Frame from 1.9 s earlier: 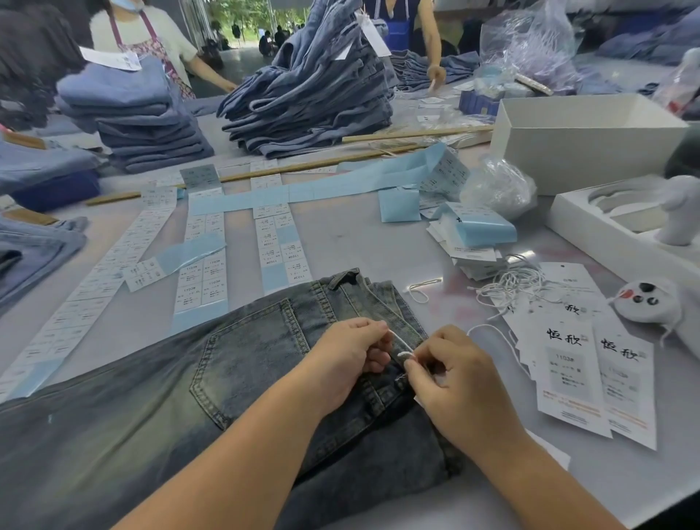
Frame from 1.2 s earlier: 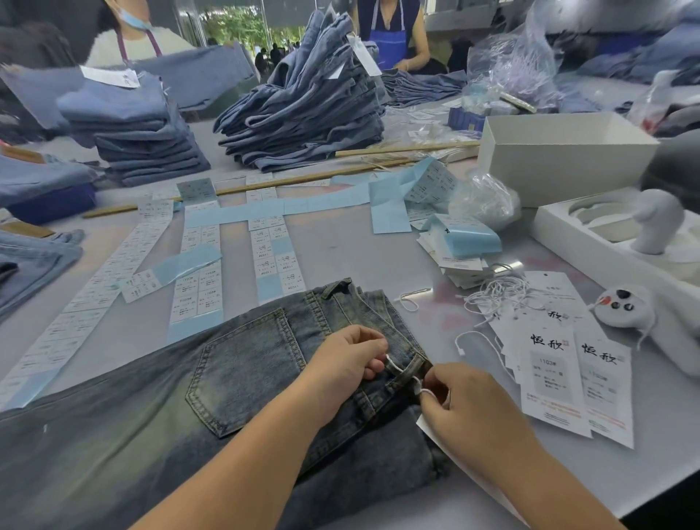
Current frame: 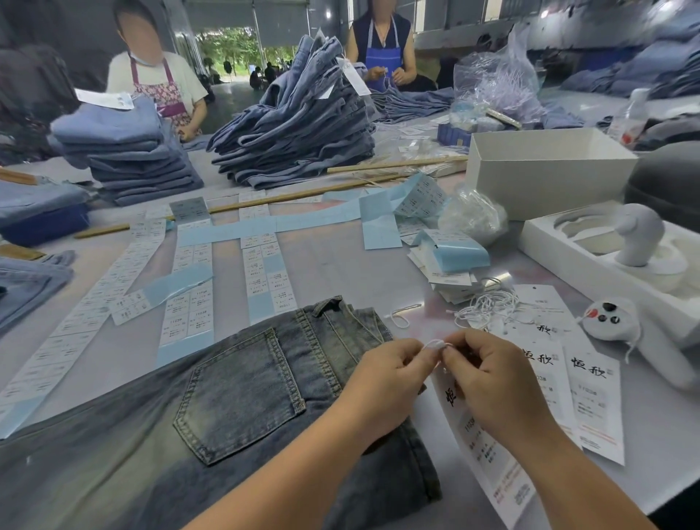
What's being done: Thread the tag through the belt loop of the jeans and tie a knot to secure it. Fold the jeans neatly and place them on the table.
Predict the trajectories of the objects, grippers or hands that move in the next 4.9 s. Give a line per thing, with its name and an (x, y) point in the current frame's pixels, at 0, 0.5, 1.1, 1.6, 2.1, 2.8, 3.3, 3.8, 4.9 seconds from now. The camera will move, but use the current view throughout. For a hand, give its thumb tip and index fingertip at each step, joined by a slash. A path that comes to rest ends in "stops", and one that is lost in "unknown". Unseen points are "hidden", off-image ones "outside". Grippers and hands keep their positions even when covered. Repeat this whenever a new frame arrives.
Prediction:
dark faded jeans: (202, 437) (202, 437) (202, 437) (202, 437) (202, 437) (212, 431) (198, 461) (201, 437) (154, 454)
white hang tag with string: (481, 446) (464, 424) (466, 381) (476, 373) (478, 372) (545, 381) stops
left hand: (446, 346)/(436, 373) (419, 346)/(424, 341) (424, 320)/(429, 311) (440, 335)/(442, 305) (444, 324)/(446, 297) (342, 369)/(360, 327) (243, 344)/(267, 304) (303, 442)/(324, 369) outside/(182, 467)
right hand: (438, 347)/(431, 355) (469, 319)/(469, 328) (494, 278)/(490, 283) (480, 315)/(476, 302) (472, 320)/(481, 301) (450, 351)/(449, 329) (376, 382)/(366, 347) (401, 374)/(379, 358) (328, 386)/(362, 358)

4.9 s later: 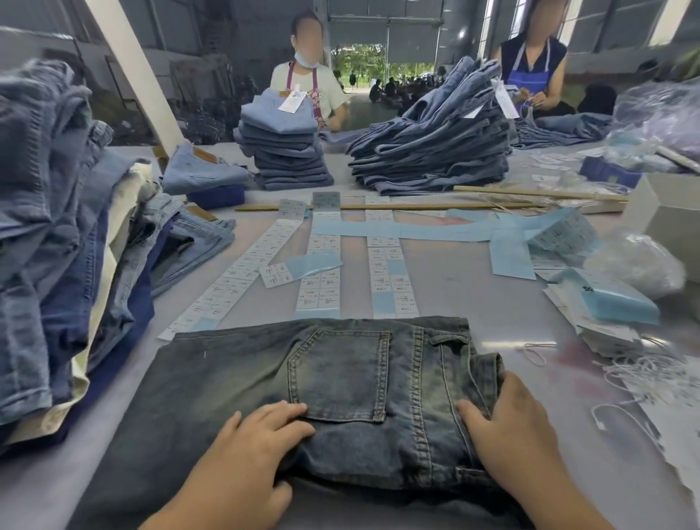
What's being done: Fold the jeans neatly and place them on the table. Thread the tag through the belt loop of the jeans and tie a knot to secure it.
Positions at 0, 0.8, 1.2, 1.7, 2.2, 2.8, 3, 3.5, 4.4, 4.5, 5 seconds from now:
dark faded jeans: (295, 404) (297, 412) (297, 411) (287, 421) (276, 406) (280, 401) stops
white hang tag with string: (689, 454) (689, 454) (689, 454) (689, 454) (689, 454) (689, 454) (689, 454) outside (575, 401) (588, 401) outside
left hand: (291, 488)/(327, 423) (375, 392)/(346, 349) (371, 394)/(344, 348) (363, 399)/(336, 354) (363, 399)/(337, 360) (465, 390)/(442, 354) (504, 398)/(487, 366) (602, 415)/(594, 408) (552, 388)/(577, 405) (559, 387)/(585, 400) (570, 370)/(574, 367)
right hand: (460, 398)/(495, 382) (408, 405)/(433, 362) (407, 406)/(434, 362) (399, 412)/(427, 369) (399, 414)/(426, 371) (474, 415)/(473, 389) (521, 419)/(520, 410) outside (567, 428)/(565, 408) (572, 426)/(605, 378) (677, 438)/outside

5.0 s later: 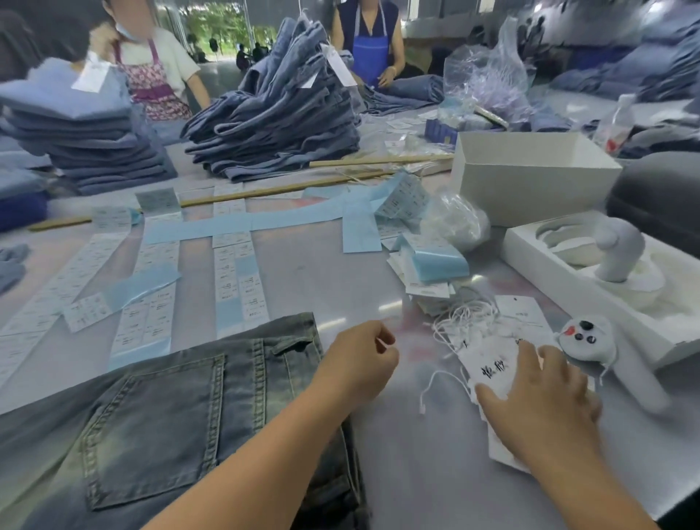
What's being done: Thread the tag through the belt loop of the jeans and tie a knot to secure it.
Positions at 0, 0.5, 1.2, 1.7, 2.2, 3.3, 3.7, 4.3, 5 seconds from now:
dark faded jeans: (115, 464) (115, 464) (110, 469) (124, 472) (123, 474) (121, 484) (103, 492) (96, 501) (80, 509)
left hand: (393, 345)/(396, 341) (342, 345)/(346, 344) (294, 349)/(276, 381) (275, 383)/(263, 416) (269, 408)/(271, 420) (204, 436)/(217, 432) (201, 455)/(222, 438) (149, 475)/(165, 426) (177, 410)/(162, 406)
right hand: (478, 380)/(522, 340) (373, 331)/(384, 307) (319, 386)/(318, 374) (285, 415)/(294, 384) (278, 434)/(254, 424) (284, 437)/(272, 436) (254, 411)/(233, 414) (219, 435)/(236, 417) (168, 432)/(151, 421)

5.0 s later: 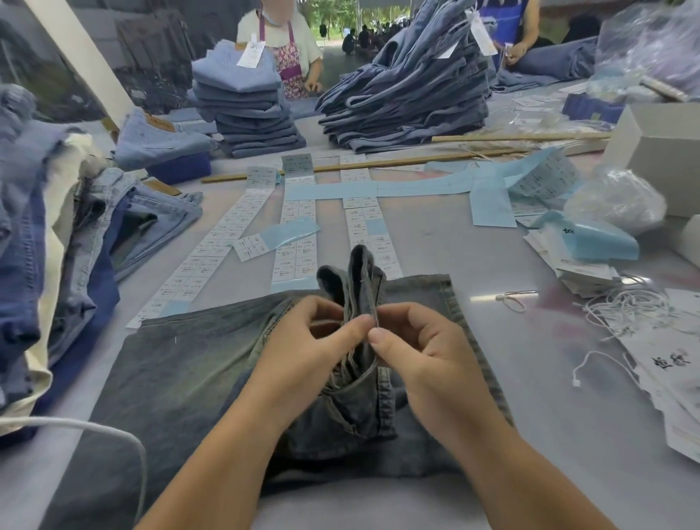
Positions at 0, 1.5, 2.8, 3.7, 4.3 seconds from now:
dark faded jeans: (268, 388) (270, 387) (273, 384) (317, 311) (317, 311)
left hand: (371, 319)/(355, 315) (349, 334)/(359, 326) (374, 316)/(391, 324) (477, 241)/(481, 243) (517, 229)/(521, 224)
right hand: (371, 332)/(360, 319) (365, 337)/(374, 337) (417, 339)/(407, 334) (480, 240)/(488, 234) (516, 228)/(515, 214)

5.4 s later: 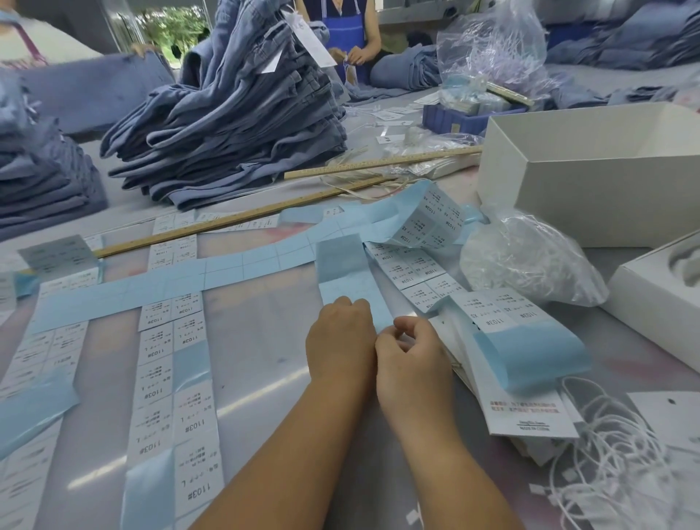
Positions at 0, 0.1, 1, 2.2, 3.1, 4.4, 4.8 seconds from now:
short blue-backed label strip: (350, 284) (349, 287) (321, 292) (331, 330) (356, 360) (327, 377) (339, 376)
left hand: (360, 320)/(362, 318) (369, 314)/(364, 316) (339, 362)/(337, 377) (324, 350)/(303, 309) (344, 356)/(324, 390) (287, 338)/(256, 304) (329, 359)/(331, 349)
right hand: (389, 329)/(387, 316) (392, 328)/(386, 320) (341, 316)/(320, 350) (335, 350)/(340, 363) (376, 333)/(373, 314) (327, 371)/(350, 297) (339, 364)/(345, 303)

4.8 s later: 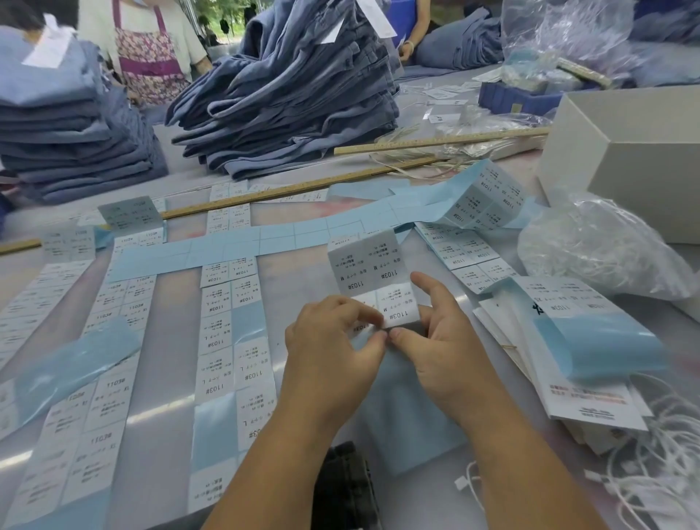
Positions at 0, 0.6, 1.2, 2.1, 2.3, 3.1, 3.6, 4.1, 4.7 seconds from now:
short blue-backed label strip: (394, 344) (390, 356) (385, 359) (410, 392) stops
small white size sticker: (400, 313) (398, 317) (396, 318) (433, 308) (410, 311) (633, 313) (611, 351) (565, 341) (512, 363)
curled blue-backed label strip: (588, 326) (588, 326) (588, 326) (588, 326) (588, 326) (584, 320) (614, 307) (600, 311) (595, 327)
white hang tag without string: (580, 382) (580, 382) (580, 382) (580, 382) (580, 382) (580, 382) (572, 383) (549, 380) (504, 378)
left hand: (384, 328)/(389, 318) (372, 323)/(381, 333) (344, 316)/(353, 328) (375, 309)/(390, 305) (379, 313)/(394, 309) (578, 350)/(587, 335) (556, 340)/(560, 322) (546, 358)/(525, 312) (488, 384)/(474, 353)
right hand: (392, 334)/(402, 276) (392, 336)/(383, 295) (406, 335)/(384, 302) (442, 280)/(412, 308) (426, 312)/(431, 304) (654, 332)/(676, 316) (626, 364)/(642, 354) (587, 355)/(598, 343) (529, 370)/(535, 357)

